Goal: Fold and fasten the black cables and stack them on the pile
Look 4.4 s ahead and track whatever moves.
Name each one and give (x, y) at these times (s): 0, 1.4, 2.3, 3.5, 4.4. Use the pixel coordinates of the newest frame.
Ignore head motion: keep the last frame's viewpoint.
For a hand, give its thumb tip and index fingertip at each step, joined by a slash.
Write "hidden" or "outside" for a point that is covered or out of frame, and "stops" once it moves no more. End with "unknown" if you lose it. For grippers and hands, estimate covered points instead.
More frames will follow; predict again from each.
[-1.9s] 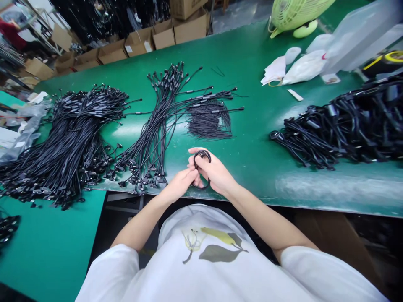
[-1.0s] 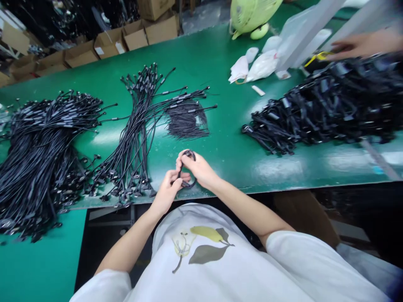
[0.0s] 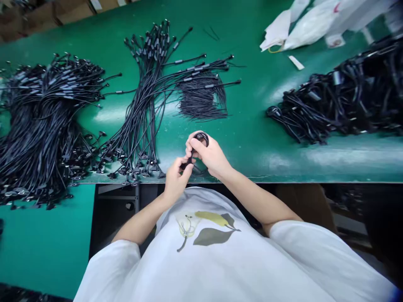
black cable: (195, 152) (212, 167) (196, 157) (194, 160) (201, 156)
left hand: (193, 164)/(191, 163) (221, 182)/(222, 181) (169, 151)/(179, 154) (156, 143)/(161, 142) (203, 165)/(206, 164)
right hand: (189, 138)/(190, 140) (216, 159)/(210, 167) (222, 157)/(221, 159) (250, 157)/(242, 158) (208, 153)/(210, 150)

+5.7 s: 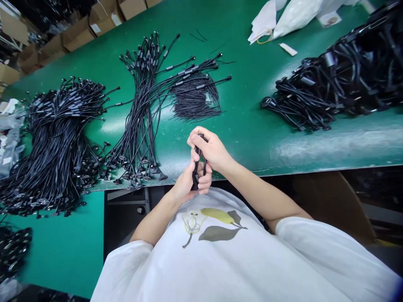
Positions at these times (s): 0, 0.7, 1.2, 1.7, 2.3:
black cable: (198, 164) (206, 162) (202, 164) (198, 165) (185, 147)
left hand: (196, 157)/(209, 171) (208, 157)/(212, 165) (200, 165)/(198, 168) (198, 166)/(198, 173) (186, 149)/(189, 155)
right hand: (190, 134)/(193, 141) (199, 122)/(201, 134) (203, 168)/(206, 166) (202, 166)/(204, 167) (223, 110)/(222, 112)

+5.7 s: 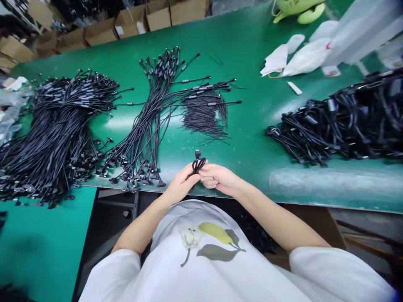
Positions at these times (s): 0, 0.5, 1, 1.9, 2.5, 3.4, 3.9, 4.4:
black cable: (197, 165) (204, 166) (207, 156) (206, 168) (211, 167) outside hidden hidden
left hand: (202, 175)/(209, 166) (202, 166)/(203, 161) (206, 156)/(207, 144) (205, 165)/(216, 154) (218, 168)/(223, 158) (198, 167)/(201, 160) (129, 145)/(126, 141) (135, 135)/(135, 135)
right hand: (196, 171)/(200, 175) (208, 169)/(205, 157) (213, 166)/(211, 158) (208, 172)/(209, 178) (209, 169)/(206, 164) outside (245, 123)/(242, 123) (165, 140)/(168, 142)

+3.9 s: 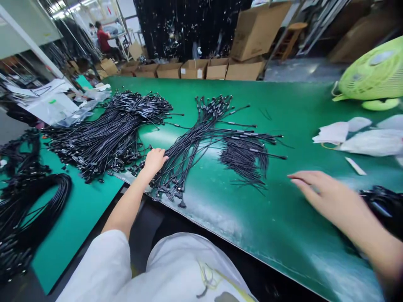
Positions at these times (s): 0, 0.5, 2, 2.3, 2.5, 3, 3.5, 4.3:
black cable: hidden hidden (286, 222) (279, 196) (265, 182) (223, 170) (246, 198) (240, 207)
left hand: (167, 157)/(165, 152) (175, 150)/(174, 150) unknown
right hand: (294, 181)/(289, 180) (205, 165)/(205, 168) (334, 216)/(335, 213) (382, 248)/(355, 230) outside (282, 232)/(276, 228) (261, 187)/(250, 186) (235, 198)/(237, 194)

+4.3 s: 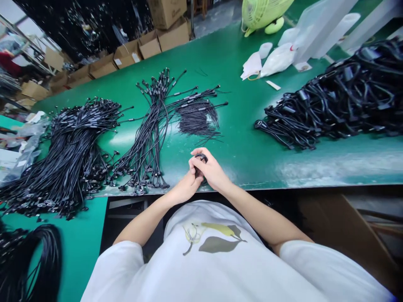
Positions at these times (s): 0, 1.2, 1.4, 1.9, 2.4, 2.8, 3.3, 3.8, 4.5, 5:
black cable: (200, 164) (178, 157) (179, 155) (201, 155) (206, 161) (200, 170) (206, 179) (202, 179) (181, 155) (189, 155)
black twist tie: hidden hidden hidden hidden hidden hidden hidden hidden (203, 141) (184, 156)
left hand: (205, 177)/(205, 174) (178, 150)/(182, 156) (179, 151)/(184, 155) (206, 163)/(206, 169) (206, 163)/(215, 169) (202, 168)/(202, 177) (203, 182)/(203, 181) (206, 175)/(203, 186) (181, 155)/(185, 161) (186, 157)/(192, 154)
right hand: (190, 159)/(193, 155) (188, 173)/(186, 164) (186, 169)/(182, 165) (191, 149)/(192, 143) (201, 141)/(204, 145) (202, 164)/(197, 160) (207, 179)/(213, 187) (203, 182)/(207, 182) (206, 133)/(208, 131) (193, 158)/(192, 162)

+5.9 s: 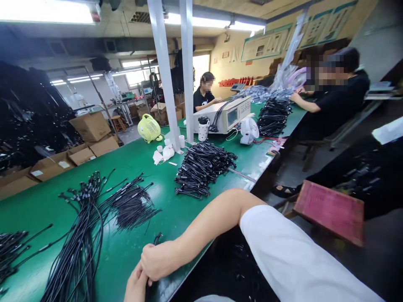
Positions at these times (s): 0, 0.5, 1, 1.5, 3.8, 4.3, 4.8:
black cable: (154, 250) (139, 253) (143, 269) (142, 280) hidden hidden hidden
black cable: hidden hidden hidden hidden hidden (50, 252) (124, 282)
black twist tie: (139, 241) (146, 231) hidden hidden hidden hidden hidden
left hand: (154, 261)/(152, 270) (138, 247)/(147, 244) unknown
right hand: (146, 277)/(156, 267) (141, 255)/(145, 257) (149, 272)/(153, 273) (151, 260)/(157, 270) unknown

